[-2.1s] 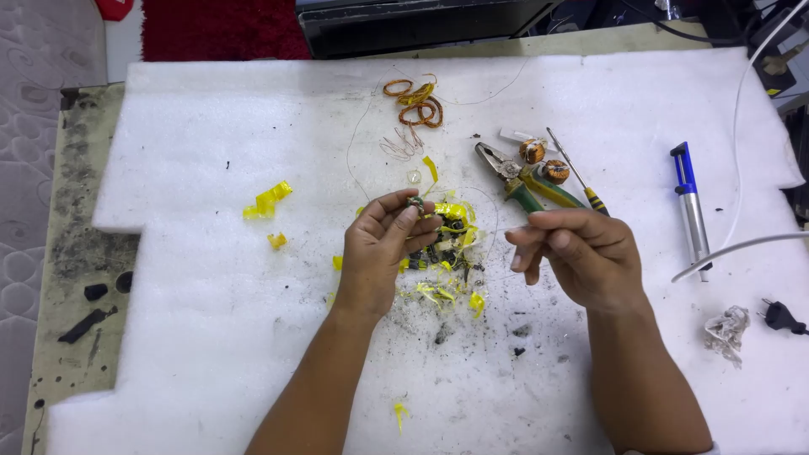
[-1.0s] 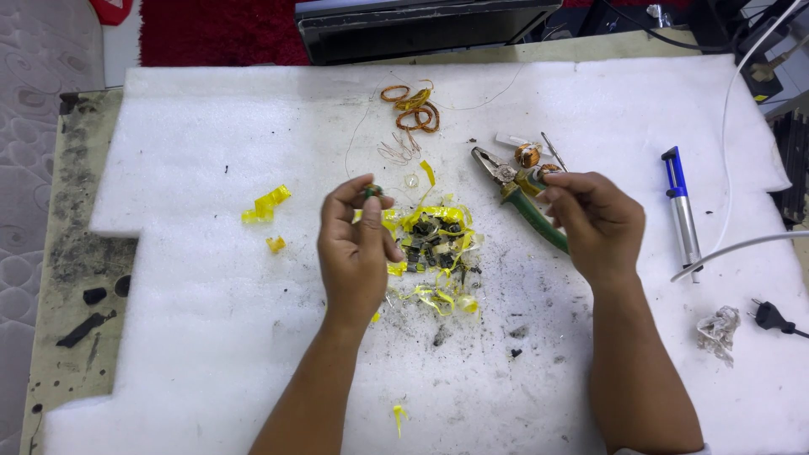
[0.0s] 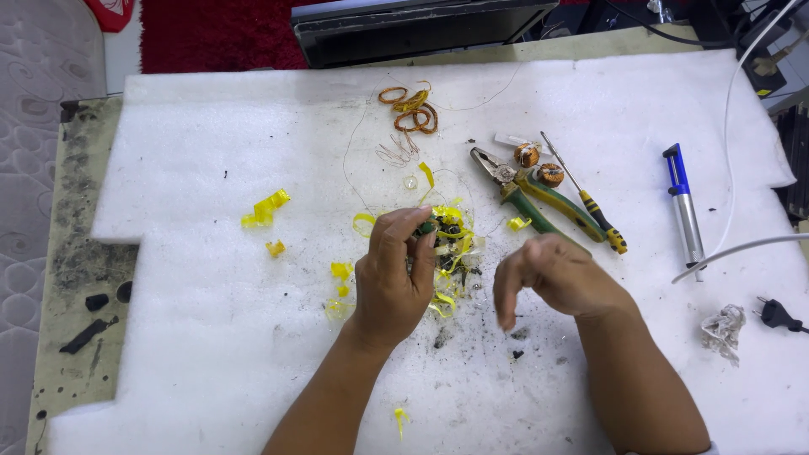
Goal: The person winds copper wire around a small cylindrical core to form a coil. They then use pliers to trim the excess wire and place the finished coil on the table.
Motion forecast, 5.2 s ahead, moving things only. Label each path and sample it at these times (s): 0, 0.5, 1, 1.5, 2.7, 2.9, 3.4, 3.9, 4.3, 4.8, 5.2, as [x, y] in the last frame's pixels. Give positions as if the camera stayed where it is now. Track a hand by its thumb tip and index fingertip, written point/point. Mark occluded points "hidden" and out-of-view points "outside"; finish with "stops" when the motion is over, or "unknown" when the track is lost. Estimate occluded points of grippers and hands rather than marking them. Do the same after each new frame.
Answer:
small green ring core: [426, 227] [393, 205] [344, 184] [424, 214] [428, 217] [441, 227] [452, 233] [454, 238] [466, 243] [459, 237] [458, 236]
long thin copper wire strand: [474, 246] [525, 207] [442, 201] [443, 245] [446, 238] [450, 246] [463, 249] [474, 246] [476, 246] [479, 239] [470, 245]
left hand: [427, 234]/[426, 208] [394, 214]/[390, 190] [343, 196]/[342, 177] [418, 222]/[427, 200] [425, 226]/[429, 202] [440, 238]/[443, 210] [449, 239]/[456, 209] [461, 245]/[459, 217] [468, 249]/[474, 221] [461, 246]/[462, 221] [461, 247]/[460, 220]
right hand: [532, 237]/[505, 311] [622, 158]/[605, 158] [554, 202]/[517, 190] [491, 262]/[458, 257] [475, 261]/[452, 241] [466, 261]/[450, 244] [471, 255]/[460, 250] [477, 252]/[480, 237] [479, 239]/[486, 242] [485, 239]/[487, 236] [470, 253]/[471, 250]

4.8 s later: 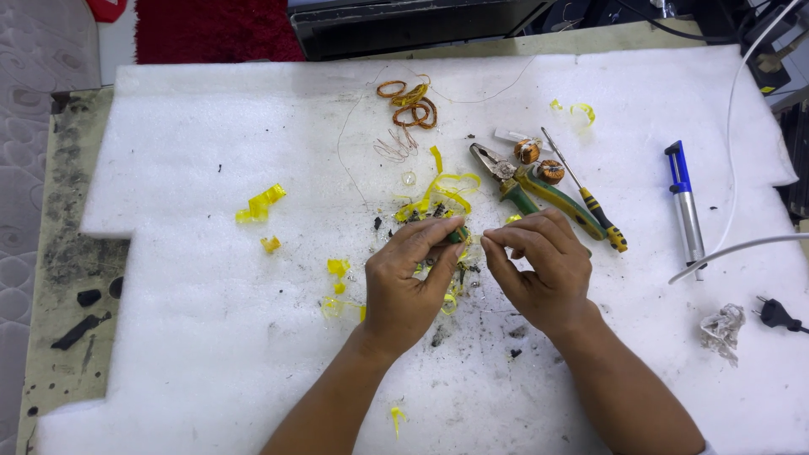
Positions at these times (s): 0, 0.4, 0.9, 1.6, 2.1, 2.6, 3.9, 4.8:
small green ring core: [456, 234] [455, 233] [432, 219] [450, 233] [422, 216] [454, 234] [471, 241] [461, 232]
long thin copper wire strand: [477, 236] [468, 242] [451, 234] [458, 252] [432, 240] [479, 215] [482, 254] [475, 248]
left hand: [458, 243]/[460, 217] [458, 244]/[457, 217] [431, 232]/[438, 204] [441, 240]/[461, 219] [412, 224]/[434, 204] [441, 239]/[465, 218] [465, 245]/[475, 227] [461, 245]/[460, 220]
right hand: [483, 236]/[485, 233] [468, 250]/[469, 247] [483, 262]/[482, 235] [500, 211]/[502, 209] [628, 166]/[627, 123] [506, 203]/[499, 193] [483, 243]/[482, 237] [469, 254]/[471, 245]

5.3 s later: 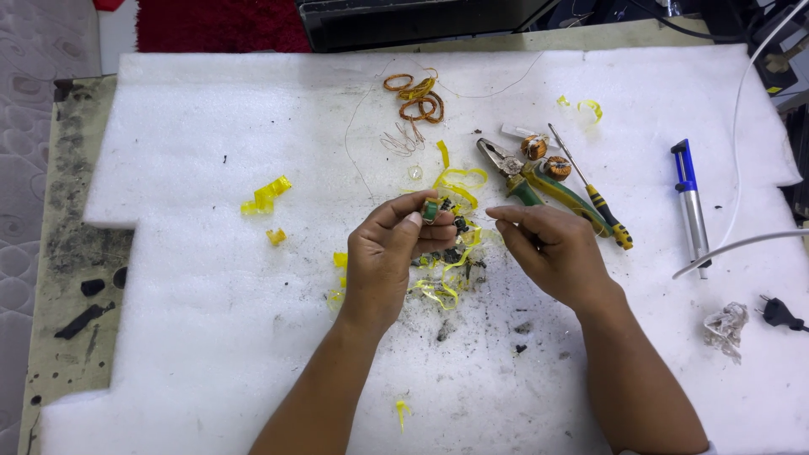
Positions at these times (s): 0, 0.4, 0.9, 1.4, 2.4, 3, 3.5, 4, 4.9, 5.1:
small green ring core: [430, 210] [434, 210] [405, 190] [329, 188] hidden hidden hidden hidden [325, 200] [325, 200]
long thin copper wire strand: [474, 220] [479, 218] [472, 193] [505, 188] [432, 148] [405, 182] [401, 177] [388, 175] [451, 34] [492, 3]
left hand: [417, 218]/[435, 194] [436, 222]/[443, 195] [395, 199]/[404, 178] [329, 194]/[320, 179] [360, 162]/[361, 151] [380, 191]/[377, 162] [387, 189]/[390, 176] [386, 193]/[387, 172] [407, 134]/[412, 127] [416, 167]/[431, 165]
right hand: [501, 221]/[492, 211] [502, 219]/[501, 212] [532, 196]/[535, 192] [522, 198]/[521, 192] [456, 150]/[444, 147] [437, 190]/[429, 184] [418, 213]/[408, 143] [397, 179]/[381, 171] [442, 59]/[429, 44] [480, 28]/[468, 13]

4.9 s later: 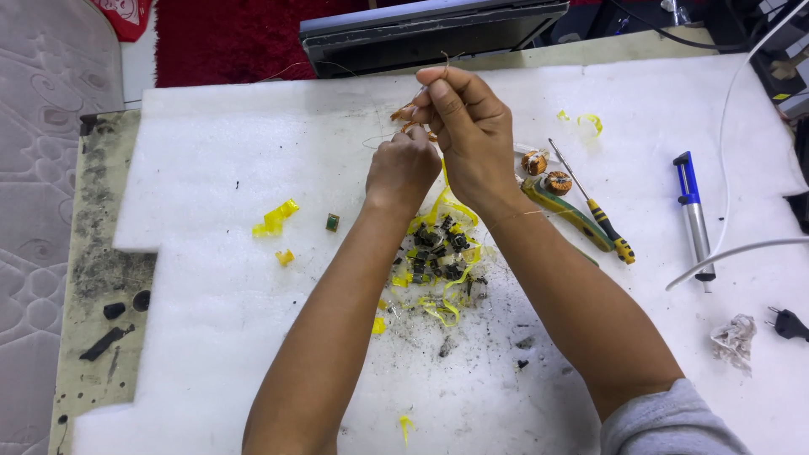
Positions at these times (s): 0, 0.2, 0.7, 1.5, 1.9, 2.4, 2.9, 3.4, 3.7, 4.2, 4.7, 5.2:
long thin copper wire strand: [444, 66] [482, 36] hidden hidden hidden hidden hidden hidden hidden hidden hidden hidden
tangle of thin copper wire: hidden hidden [403, 202] [416, 236] [413, 217] [399, 212] [410, 215] [414, 219] [410, 224] [405, 223] [409, 219] [417, 226]
left hand: [409, 153]/[414, 146] [418, 186]/[432, 185] [395, 205]/[389, 195] [401, 222]/[417, 221] [400, 221]/[414, 206] [391, 221]/[395, 200] [406, 227]/[411, 208] [419, 233]/[418, 217] [410, 227]/[412, 227] [404, 232]/[404, 225] [405, 231]/[412, 224] [416, 235]/[420, 238]
right hand: [436, 89]/[423, 75] [471, 59]/[459, 46] [430, 235]/[416, 234] [435, 230]/[422, 227] [437, 222]/[423, 218] [425, 232]/[411, 224] [434, 227]/[420, 222] [439, 231]/[425, 224] [432, 235]/[418, 229] [425, 246]/[412, 240] [413, 261]/[400, 255] [435, 250]/[419, 250]

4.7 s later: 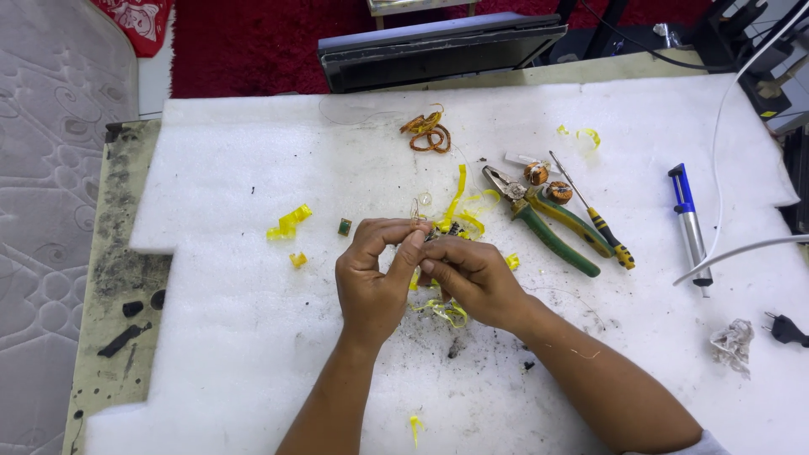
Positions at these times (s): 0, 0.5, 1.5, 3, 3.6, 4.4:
tangle of thin copper wire: [421, 225] [428, 231] [422, 240] [436, 232] [442, 245] [446, 253]
left hand: [419, 234]/[425, 228] [428, 239]/[431, 242] [415, 227]/[431, 234] [443, 242]/[433, 221] [440, 241]/[445, 245] [449, 271]/[458, 273]
right hand: [424, 265]/[411, 260] [445, 254]/[431, 253] [440, 240]/[429, 236] [437, 246]/[432, 239] [458, 242]/[445, 239] [461, 245]/[447, 237]

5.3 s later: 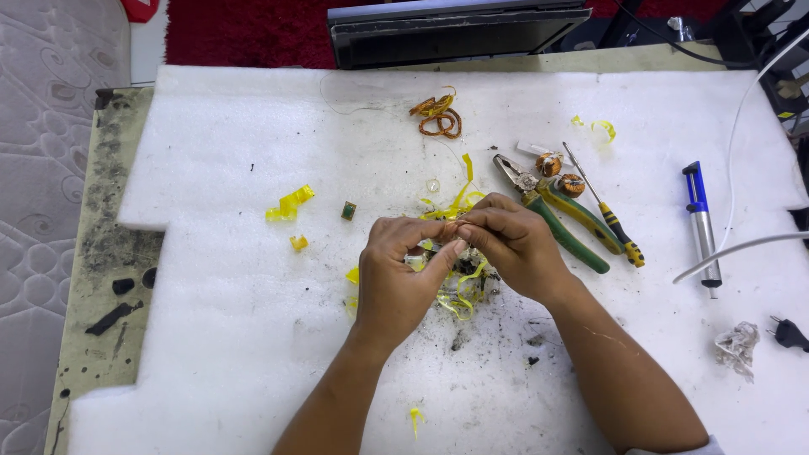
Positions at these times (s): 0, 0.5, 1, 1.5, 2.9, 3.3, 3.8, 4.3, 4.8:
tangle of thin copper wire: [454, 230] [444, 244] [442, 243] [447, 228] [431, 220] [433, 215] [425, 211] [436, 211] [438, 217]
left hand: [461, 243]/[457, 227] [447, 246]/[437, 256] [429, 221]/[444, 233] [443, 229]/[455, 219] [414, 217]/[427, 201] [428, 221]/[437, 203] [414, 217]/[420, 201] [442, 227]/[452, 214] [443, 231]/[447, 221]
right hand: [459, 227]/[455, 223] [453, 247]/[449, 241] [453, 247]/[449, 217] [455, 235]/[452, 228] [447, 243]/[442, 226] [451, 232]/[449, 224] [454, 240]/[458, 205] [458, 232]/[447, 208] [453, 233]/[450, 217]

